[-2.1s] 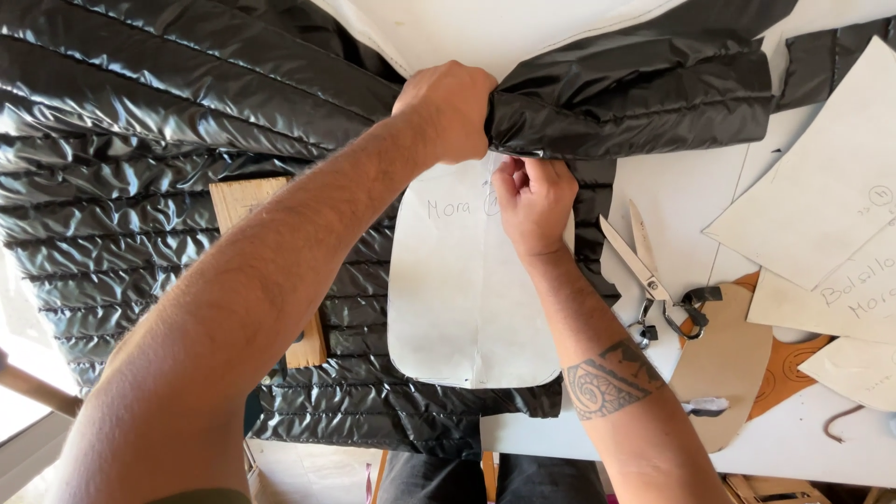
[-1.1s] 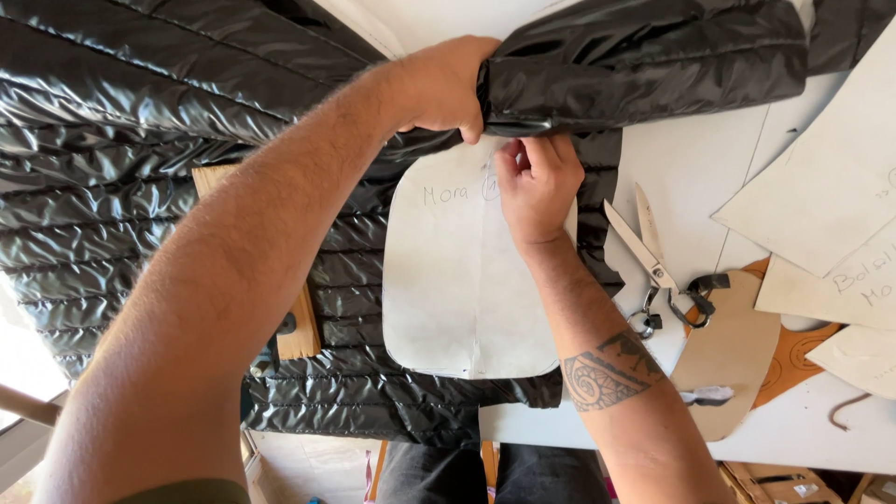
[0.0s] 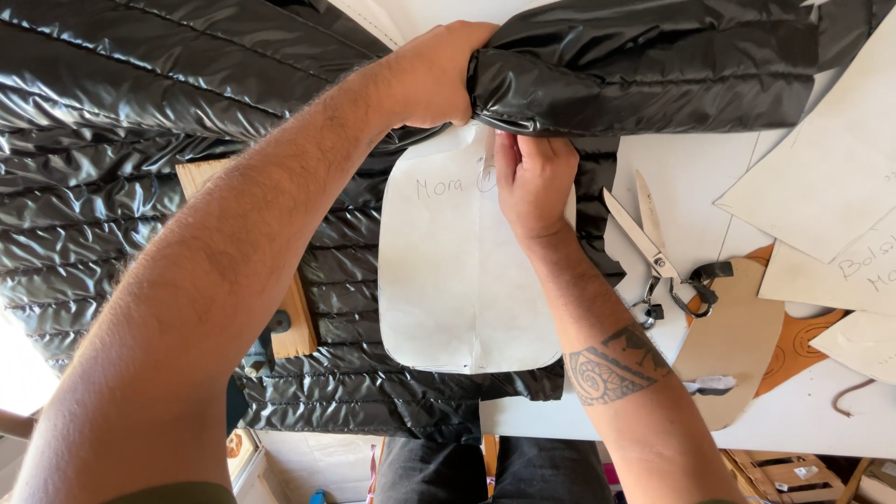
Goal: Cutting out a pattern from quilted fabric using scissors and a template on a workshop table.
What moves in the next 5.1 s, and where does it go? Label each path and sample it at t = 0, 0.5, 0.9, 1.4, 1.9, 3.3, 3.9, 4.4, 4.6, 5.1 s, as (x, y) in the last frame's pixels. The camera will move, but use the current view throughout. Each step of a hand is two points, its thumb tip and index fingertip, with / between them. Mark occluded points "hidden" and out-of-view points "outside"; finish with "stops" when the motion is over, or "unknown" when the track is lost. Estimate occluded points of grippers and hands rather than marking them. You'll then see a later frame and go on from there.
metal scissors with black handles: (662, 265) (662, 265) (662, 265) (675, 272) (627, 443) (574, 405) (583, 403) (582, 362) (582, 362) (589, 334)
large black quilted fabric sheet: (280, 171) (344, 240) (344, 240) (344, 240) (344, 240) (363, 281) (361, 282) (362, 277) (363, 274) (359, 266)
right hand: (509, 125)/(509, 126) (550, 150)/(545, 135) (642, 319)/(686, 293) (669, 330)/(681, 293) outside/(611, 439) (546, 430)/(549, 425) (561, 437)/(562, 433) (553, 393)/(557, 386) (553, 393)/(567, 400) (564, 366)/(582, 377)

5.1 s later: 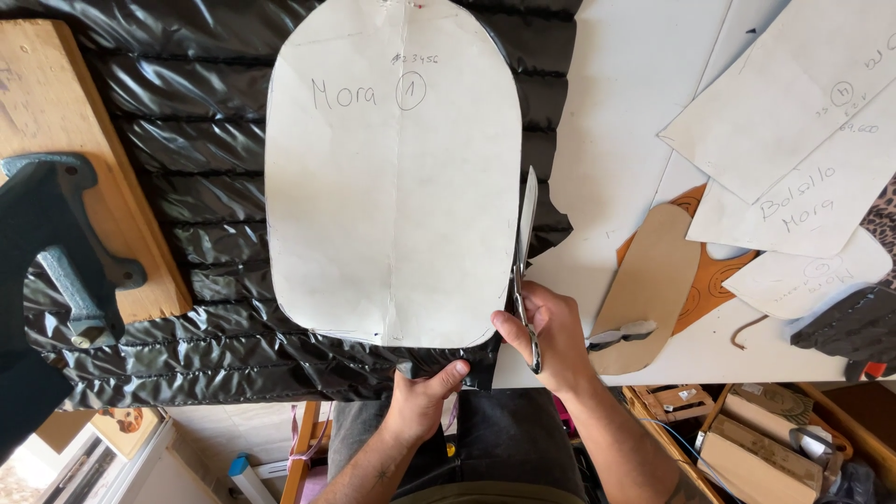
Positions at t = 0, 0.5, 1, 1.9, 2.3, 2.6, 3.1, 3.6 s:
metal scissors with black handles: (521, 276) (522, 270) (531, 229) (543, 172) (550, 144) (552, 124) (567, 94) (546, 51)
large black quilted fabric sheet: (224, 189) (227, 183) (221, 170) (218, 133) (208, 109) (215, 110) (209, 105) (206, 113)
left hand: (466, 363)/(464, 350) (467, 361)/(465, 348) (467, 362)/(460, 335) (469, 362)/(455, 327) (469, 358)/(460, 333) (470, 359)/(440, 320) (473, 363)/(451, 336) (470, 359)/(447, 328)
right hand: (493, 312)/(512, 325) (496, 309)/(507, 319) (503, 265)/(519, 280) (525, 223)/(537, 231) (539, 196)/(544, 192) (545, 176)/(560, 176) (583, 150)/(592, 143) (570, 105)/(593, 93)

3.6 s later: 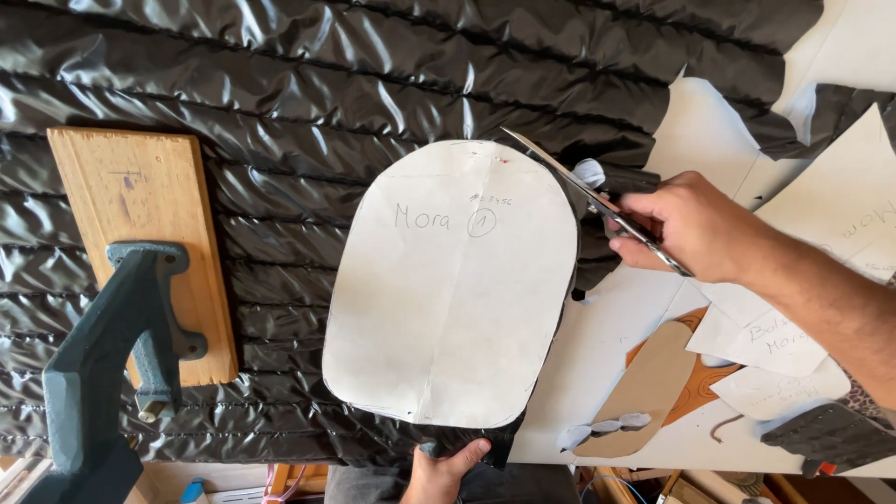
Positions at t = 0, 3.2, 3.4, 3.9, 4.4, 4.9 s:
metal scissors with black handles: (596, 200) (845, 48) (768, 294) (640, 404) (576, 381) (562, 374)
large black quilted fabric sheet: (287, 203) (222, 140) (264, 216) (303, 339) (291, 392) (302, 397)
left hand: (487, 441)/(463, 403) (512, 403)/(467, 437) (496, 423)/(484, 406) (500, 428)/(483, 458) (497, 443)/(482, 470) (503, 444)/(493, 465)
right hand: (613, 249)/(633, 242) outside/(866, 80) (795, 368)/(757, 329) (667, 441)/(659, 422) (620, 400)/(610, 381) (605, 392)/(586, 366)

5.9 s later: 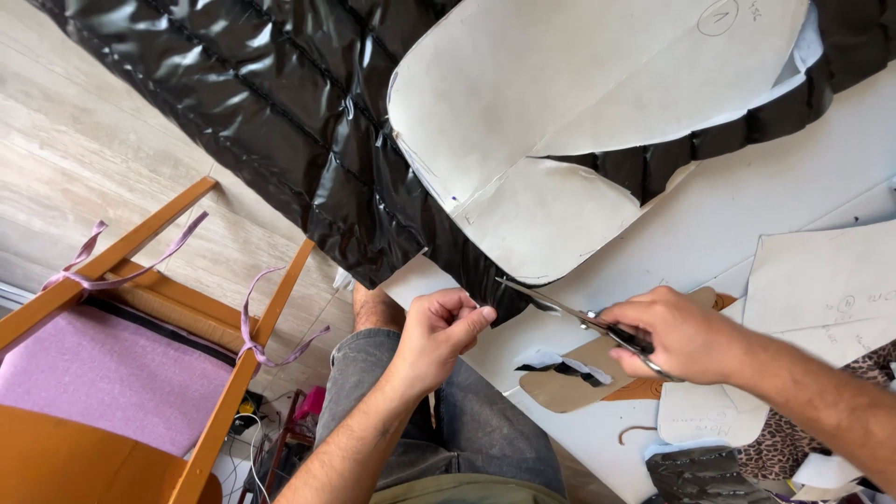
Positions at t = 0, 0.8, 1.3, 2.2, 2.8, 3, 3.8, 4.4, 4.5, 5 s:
metal scissors with black handles: (591, 321) (552, 322) (525, 302) (453, 240) (436, 235) (427, 238) (390, 209) (343, 168) (341, 151) (348, 109)
large black quilted fabric sheet: (308, 98) (276, 114) (247, 107) (232, 25) outside outside outside hidden hidden hidden
left hand: (492, 309)/(478, 325) (489, 310)/(480, 322) (486, 314)/(480, 325) (480, 326)/(474, 329) (396, 357)/(392, 323) (346, 267)/(349, 206) (280, 234)/(309, 207) (153, 164)/(254, 136) (149, 150)/(253, 127) (133, 82)/(233, 120)
right hand: (613, 350)/(606, 336) (561, 351)/(569, 350) (526, 339)/(542, 345) (454, 301)/(480, 305) (425, 285)/(443, 296) (414, 292)/(428, 303) (373, 267)/(381, 273) (306, 214)/(307, 214) (301, 197)/(301, 201) (280, 142)/(295, 160)

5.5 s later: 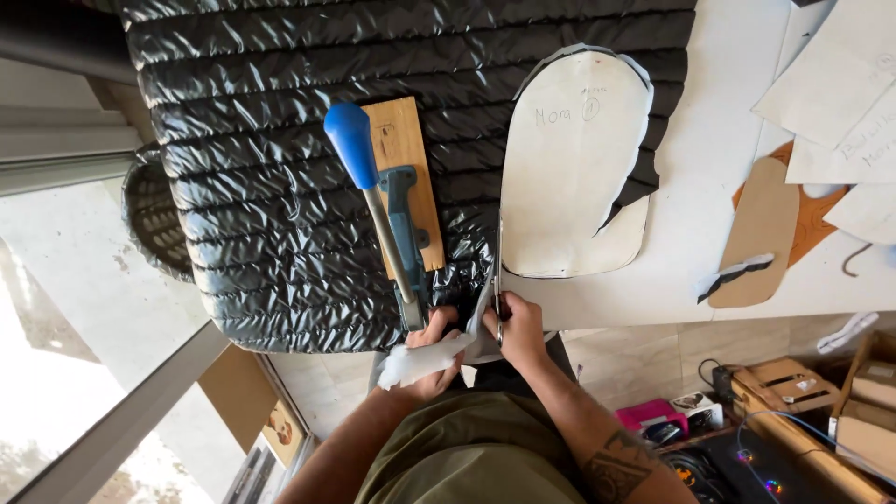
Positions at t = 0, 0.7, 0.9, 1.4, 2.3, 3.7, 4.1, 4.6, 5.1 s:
metal scissors with black handles: (498, 280) (495, 244) (494, 242) (499, 212) (502, 150) (736, 178) (740, 144) stops
rounded paper template marked Mora 1: (575, 168) (575, 168) (575, 168) (575, 168) (575, 168) (575, 168) (588, 178) (635, 202) (758, 295)
large black quilted fabric sheet: (385, 126) (386, 101) (381, 101) (374, 89) (366, 88) (458, 60) stops
left hand: (464, 355)/(462, 328) (434, 337)/(448, 329) (435, 332)/(450, 324) (439, 328)/(452, 322) (440, 334)/(451, 327) (612, 271)/(594, 226) (582, 165)/(544, 120) (643, 226)/(612, 210) (798, 317)/(825, 272)
right hand: (482, 306)/(493, 314) (474, 263)/(480, 272) (474, 257)/(481, 267) (475, 231)/(481, 241) (480, 170)/(480, 184) (721, 222)/(767, 193) (739, 196)/(777, 167) (828, 257)/(834, 193) outside

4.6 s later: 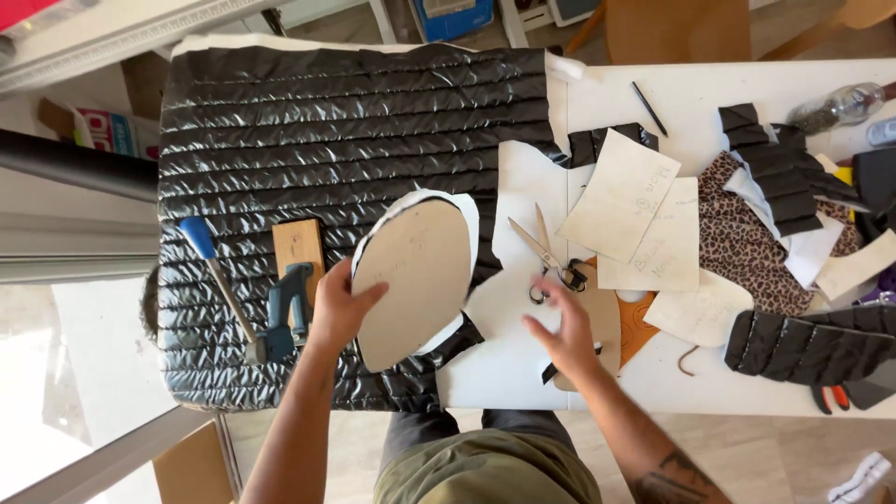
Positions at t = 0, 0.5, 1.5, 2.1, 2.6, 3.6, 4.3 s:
rounded paper template marked Mora 1: (412, 281) (446, 339) (561, 308) (399, 327) (508, 372) (524, 368) (451, 372)
left hand: (391, 291)/(372, 280) (427, 338)/(439, 310) (521, 315)/(511, 266) (300, 361)/(250, 309) (486, 375)/(531, 337) (495, 358)/(530, 316) (390, 377)/(389, 359)
right hand: (522, 320)/(537, 280) (493, 323)/(505, 310) (673, 374)/(671, 375) (525, 368)/(511, 326) (531, 371)/(523, 352) (677, 375)/(676, 379) (514, 349)/(523, 345)

